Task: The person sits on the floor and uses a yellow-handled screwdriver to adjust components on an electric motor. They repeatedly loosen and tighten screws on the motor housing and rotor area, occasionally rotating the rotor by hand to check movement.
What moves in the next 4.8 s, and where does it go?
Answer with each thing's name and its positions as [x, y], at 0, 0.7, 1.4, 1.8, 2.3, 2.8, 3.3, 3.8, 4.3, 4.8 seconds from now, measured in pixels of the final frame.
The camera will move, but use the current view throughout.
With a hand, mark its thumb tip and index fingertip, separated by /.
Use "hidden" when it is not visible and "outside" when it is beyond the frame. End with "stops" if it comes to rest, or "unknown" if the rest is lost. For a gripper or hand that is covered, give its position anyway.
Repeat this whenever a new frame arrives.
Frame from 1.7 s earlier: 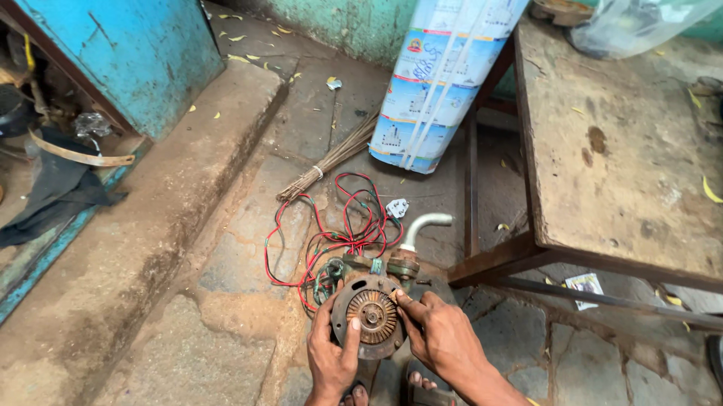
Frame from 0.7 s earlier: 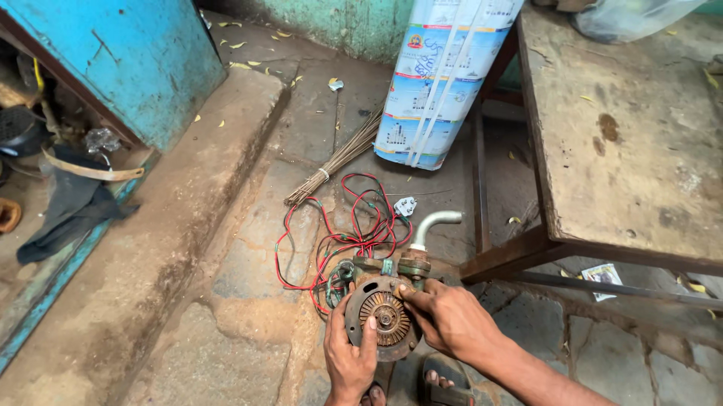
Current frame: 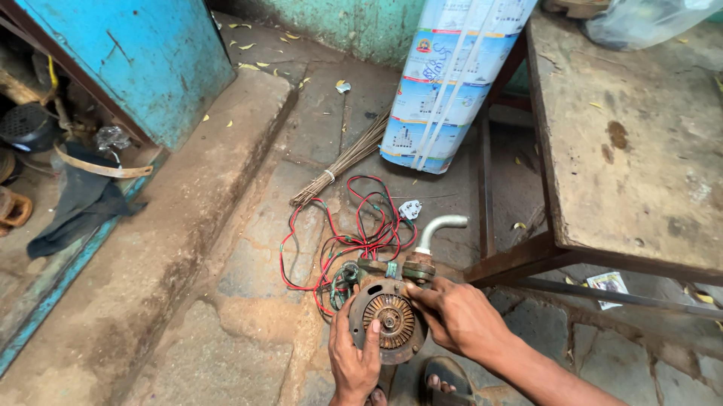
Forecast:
small yellow abrasive piece: [407, 290] [404, 300] [409, 300] [405, 297] [400, 293] [405, 297] [406, 299] [404, 300] [415, 310] [409, 304]
left hand: [373, 321]/[352, 299] [371, 320]/[352, 297] [370, 317]/[351, 295] [371, 318]/[351, 295] [368, 319]/[350, 296] [368, 318]/[351, 294] [362, 318]/[350, 294] stops
right hand: [418, 311]/[408, 290] [420, 316]/[412, 297] [422, 318]/[414, 300] [421, 318]/[412, 297] [418, 312]/[405, 292] [417, 314]/[404, 292] [420, 318]/[407, 295] [421, 322]/[412, 298] [423, 325]/[409, 299] [420, 320]/[409, 299]

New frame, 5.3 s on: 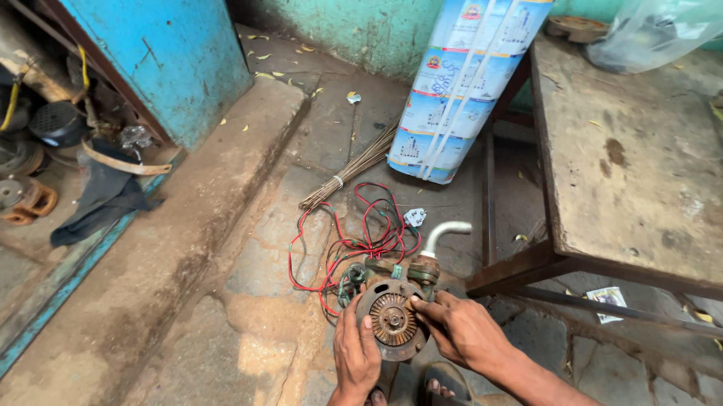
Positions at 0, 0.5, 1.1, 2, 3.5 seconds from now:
electric pump motor with brass impeller: [393, 319] [392, 319] [394, 318] [395, 356] [387, 327]
small yellow abrasive piece: [410, 303] [411, 302] [413, 303] hidden [352, 327]
left hand: [366, 317]/[359, 295] [363, 318]/[356, 296] [365, 319]/[359, 295] [400, 325]/[361, 290] [351, 312]/[348, 345]
right hand: [426, 323]/[419, 304] [425, 320]/[419, 305] [427, 326]/[419, 306] [483, 360]/[473, 351] [378, 260]/[391, 260]

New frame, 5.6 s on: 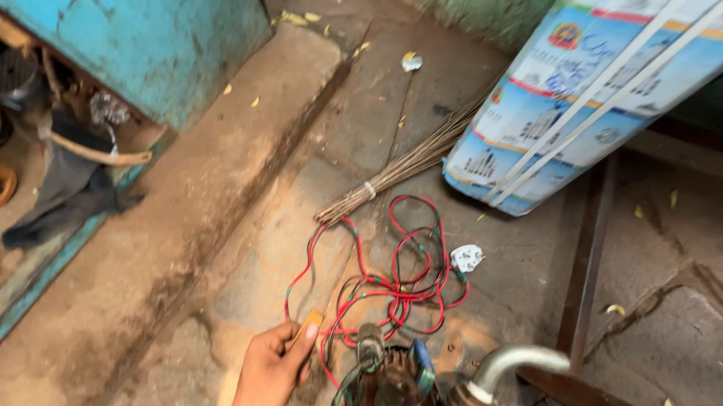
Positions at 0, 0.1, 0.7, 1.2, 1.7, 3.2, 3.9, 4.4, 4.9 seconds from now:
electric pump motor with brass impeller: hidden [396, 399] outside stops
rusty round cover plate: hidden hidden [495, 330] outside outside outside outside outside outside
small yellow abrasive piece: [311, 324] [306, 319] outside hidden hidden hidden hidden hidden outside
left hand: [310, 333]/[306, 356] [307, 330]/[305, 353] outside outside outside outside outside outside outside

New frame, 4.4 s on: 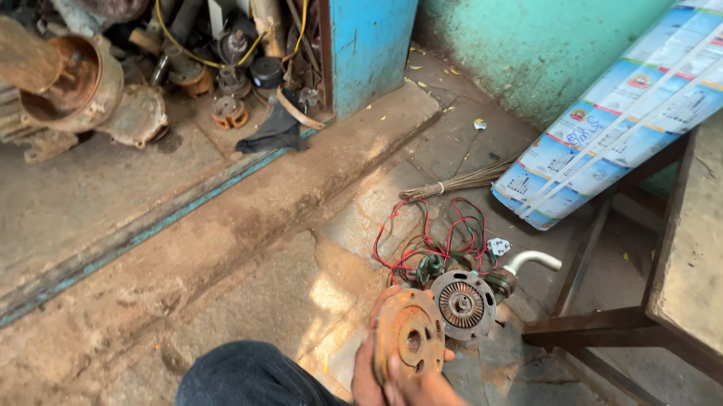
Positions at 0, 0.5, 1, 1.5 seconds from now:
rusty round cover plate: [410, 337] [423, 358] [432, 361] [429, 354]
small yellow abrasive piece: hidden [423, 340] [430, 313] [419, 313]
left hand: [366, 329]/[392, 293] [367, 324]/[423, 304] [388, 323]/[427, 307] [390, 319]/[426, 301]
right hand: [400, 380]/[400, 352] [437, 358]/[435, 328] [435, 324]/[429, 304] [427, 322]/[423, 305]

